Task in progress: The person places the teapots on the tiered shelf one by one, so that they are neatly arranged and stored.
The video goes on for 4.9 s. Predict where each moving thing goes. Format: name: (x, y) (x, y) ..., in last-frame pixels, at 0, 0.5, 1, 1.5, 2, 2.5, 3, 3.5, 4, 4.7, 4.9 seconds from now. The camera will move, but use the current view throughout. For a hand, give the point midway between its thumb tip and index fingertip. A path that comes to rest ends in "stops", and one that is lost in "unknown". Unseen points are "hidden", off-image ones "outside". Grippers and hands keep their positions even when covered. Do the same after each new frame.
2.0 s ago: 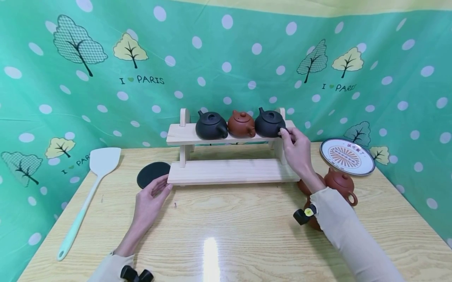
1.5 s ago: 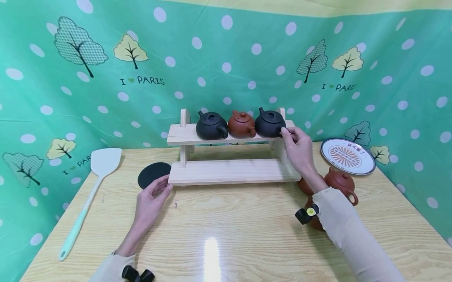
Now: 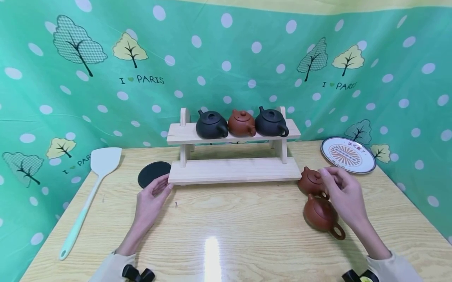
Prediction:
round brown clay teapot: (321, 214) (321, 214) (321, 214) (321, 214) (321, 214) (320, 213) (319, 212) (311, 206) (297, 200) (272, 191) (266, 189)
right hand: (322, 172) (331, 190) (342, 206) (342, 217) (338, 228) (335, 229) (334, 228) (328, 221) (313, 214) (288, 204) (282, 200)

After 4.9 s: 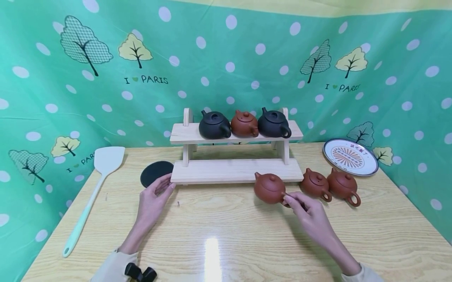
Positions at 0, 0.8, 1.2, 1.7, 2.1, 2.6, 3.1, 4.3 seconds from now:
round brown clay teapot: (270, 189) (253, 180) (245, 177) (236, 173) (228, 170) (223, 168) (219, 168) (215, 166)
right hand: (284, 201) (267, 192) (257, 188) (247, 183) (238, 180) (232, 178) (227, 177) (222, 176)

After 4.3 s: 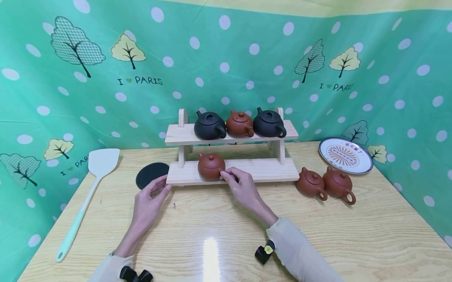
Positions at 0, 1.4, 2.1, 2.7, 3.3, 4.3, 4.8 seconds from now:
right hand: (218, 177) (268, 180) (308, 187) (333, 191) (325, 193) (319, 194) (324, 194)

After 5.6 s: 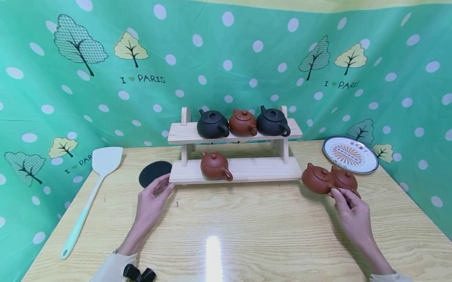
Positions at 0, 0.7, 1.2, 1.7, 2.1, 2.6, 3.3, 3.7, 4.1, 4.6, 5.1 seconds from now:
brown clay teapot: (318, 179) (304, 176) (293, 175) (283, 175) (276, 173) (268, 171) (258, 168) (254, 167) (249, 166) stops
right hand: (332, 193) (317, 190) (306, 188) (296, 187) (289, 185) (280, 183) (269, 179) (263, 177) (259, 176) (255, 176) (255, 175)

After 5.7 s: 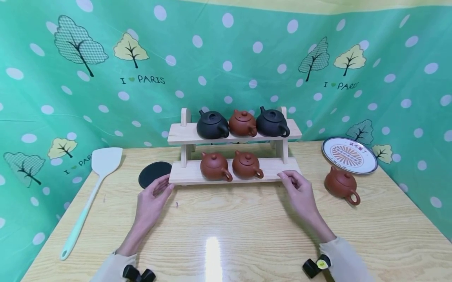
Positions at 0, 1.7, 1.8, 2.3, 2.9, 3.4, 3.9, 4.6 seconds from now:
right hand: (278, 176) (361, 191) (362, 192) (358, 196) (354, 196) stops

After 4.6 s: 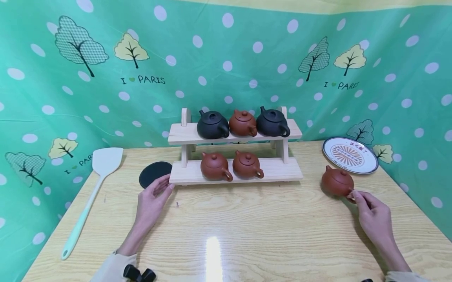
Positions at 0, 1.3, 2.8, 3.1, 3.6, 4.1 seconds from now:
brown clay teapot: (338, 183) (324, 176) (312, 172) (307, 171) (298, 169) (290, 168)
right hand: (353, 193) (340, 189) (328, 185) (323, 183) (313, 181) (304, 178)

